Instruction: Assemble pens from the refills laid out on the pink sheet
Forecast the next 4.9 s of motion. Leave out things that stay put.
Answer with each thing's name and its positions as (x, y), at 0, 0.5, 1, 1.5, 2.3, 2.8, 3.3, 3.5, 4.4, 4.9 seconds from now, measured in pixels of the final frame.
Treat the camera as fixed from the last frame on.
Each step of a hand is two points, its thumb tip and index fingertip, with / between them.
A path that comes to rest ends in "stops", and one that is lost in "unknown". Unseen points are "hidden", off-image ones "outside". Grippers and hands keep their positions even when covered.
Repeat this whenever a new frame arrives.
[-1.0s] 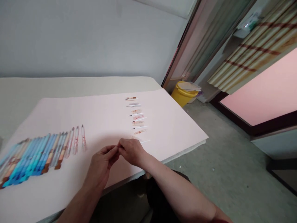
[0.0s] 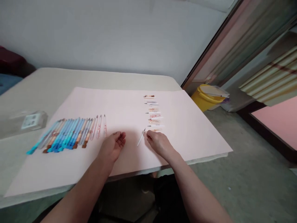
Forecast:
thin white pen refill: (141, 138) (136, 134) (126, 136) (127, 135) (129, 134) (128, 135) (126, 139) (127, 141) (137, 149) (137, 150)
translucent pen front barrel: (151, 134) (151, 134) (151, 134) (151, 134) (151, 134) (151, 134) hidden hidden (141, 129) (140, 131)
left hand: (121, 134)/(120, 133) (118, 131)/(117, 130) (117, 128)/(116, 127) (117, 127)/(116, 127) (124, 127)/(126, 129) (125, 128)/(126, 129) (123, 128)/(122, 128) (124, 128)/(123, 129) (140, 138)/(141, 139) (141, 139)/(142, 140)
right hand: (151, 138)/(149, 140) (138, 140)/(136, 135) (131, 140)/(126, 138) (133, 140)/(127, 138) (133, 138)/(129, 138) (130, 139)/(128, 140) (146, 133)/(145, 133) (155, 134)/(152, 132) (143, 129)/(144, 123) (142, 131)/(143, 126)

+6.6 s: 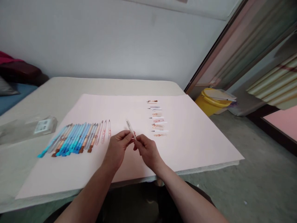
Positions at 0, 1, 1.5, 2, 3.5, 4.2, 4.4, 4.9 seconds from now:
thin white pen refill: (135, 138) (133, 139) (132, 140) (128, 138) hidden hidden hidden hidden
translucent pen front barrel: (130, 127) (127, 132) (121, 133) (117, 130) (122, 133) stops
pink patterned pen rear barrel: (160, 135) (160, 135) (160, 135) hidden (133, 141) (133, 140) (132, 140) (129, 141)
left hand: (134, 134)/(136, 134) (131, 132)/(133, 135) (124, 133)/(125, 133) (119, 131)/(120, 131) (125, 131)/(127, 132) stops
right hand: (135, 140)/(134, 144) (135, 142)/(136, 145) (144, 137)/(143, 137) (161, 136)/(160, 137) (138, 144)/(138, 146) (137, 143)/(138, 146) (136, 143)/(137, 145) (132, 145)/(132, 143)

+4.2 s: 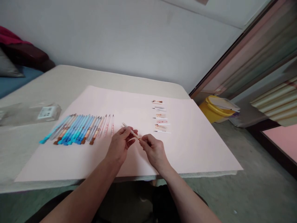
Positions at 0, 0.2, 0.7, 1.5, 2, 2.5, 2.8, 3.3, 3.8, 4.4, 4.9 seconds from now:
right hand: (141, 141)/(142, 144) (140, 141)/(141, 143) (137, 142)/(136, 140) (136, 142)/(137, 140) (137, 142)/(137, 139) (136, 142)/(136, 142) (139, 138)/(137, 144) (137, 140)/(137, 140) (139, 142)/(139, 142) (138, 140)/(136, 143) (141, 136)/(136, 143)

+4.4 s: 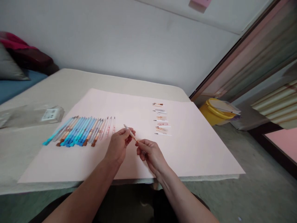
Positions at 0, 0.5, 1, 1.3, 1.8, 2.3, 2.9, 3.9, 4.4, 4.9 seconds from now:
translucent pen front barrel: (129, 130) (129, 129) (128, 129) (129, 129) (128, 131) (127, 130) (126, 131) (119, 125) (117, 123) (117, 123)
pink patterned pen rear barrel: (136, 141) (139, 143) (137, 144) (139, 145) (136, 145) (138, 144) (137, 143) (122, 135) (117, 132) (117, 132)
left hand: (131, 129)/(133, 130) (130, 128)/(132, 129) (130, 128)/(131, 129) (130, 128)/(131, 129) (130, 127)/(131, 130) (128, 126)/(129, 128) (126, 126)/(127, 130) (134, 135)/(136, 131) (133, 137)/(137, 135) (135, 137)/(138, 137)

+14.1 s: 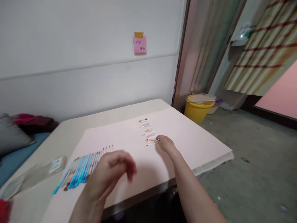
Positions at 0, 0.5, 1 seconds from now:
thin white pen refill: (152, 144) (152, 146) (151, 151)
left hand: (127, 152)/(128, 150) (143, 158)/(142, 157) (146, 160)/(145, 159)
right hand: (160, 141)/(156, 141) (160, 146)/(158, 147) (158, 144)/(156, 145)

